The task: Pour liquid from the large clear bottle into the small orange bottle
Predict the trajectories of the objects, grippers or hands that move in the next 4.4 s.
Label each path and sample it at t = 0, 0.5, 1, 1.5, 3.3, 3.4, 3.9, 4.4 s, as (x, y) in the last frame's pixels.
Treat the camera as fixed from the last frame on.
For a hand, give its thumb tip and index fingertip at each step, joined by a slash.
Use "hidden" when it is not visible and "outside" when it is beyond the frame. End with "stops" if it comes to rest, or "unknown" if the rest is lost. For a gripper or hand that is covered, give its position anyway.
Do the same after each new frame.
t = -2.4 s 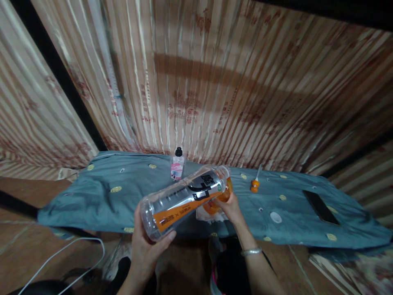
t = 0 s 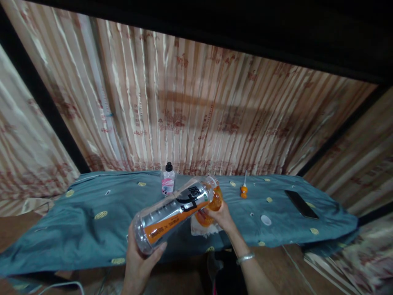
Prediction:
left hand: (163, 235)/(142, 216) (164, 234)/(146, 215) (163, 232)/(153, 223) (163, 234)/(152, 228) (160, 235)/(153, 229) (162, 234)/(154, 229) (164, 233)/(158, 230) unknown

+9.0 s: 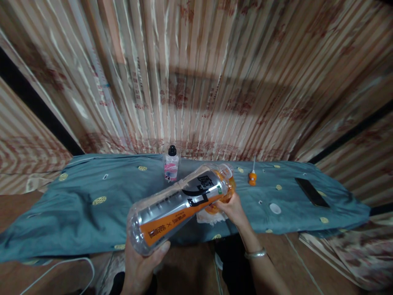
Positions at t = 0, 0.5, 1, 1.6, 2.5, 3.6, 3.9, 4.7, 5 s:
left hand: (162, 235)/(152, 225) (164, 236)/(153, 230) (165, 236)/(152, 222) (167, 234)/(149, 212) (164, 235)/(149, 217) (166, 237)/(149, 215) (166, 235)/(148, 213) (164, 237)/(150, 217) (165, 237)/(151, 215)

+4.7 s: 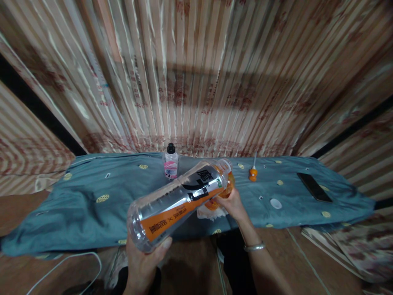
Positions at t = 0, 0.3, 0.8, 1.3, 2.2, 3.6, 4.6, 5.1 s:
left hand: (163, 232)/(150, 213) (165, 232)/(151, 211) (165, 231)/(148, 208) (165, 231)/(146, 206) (165, 230)/(144, 207) (166, 230)/(149, 210) (167, 229)/(154, 217) (167, 232)/(157, 215)

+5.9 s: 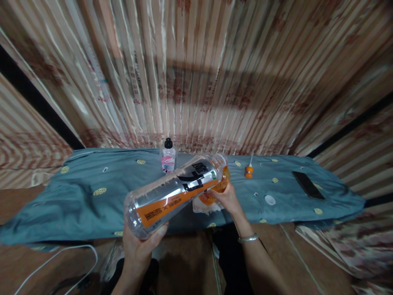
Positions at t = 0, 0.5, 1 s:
left hand: (162, 219)/(148, 204) (162, 219)/(146, 200) (162, 220)/(155, 211)

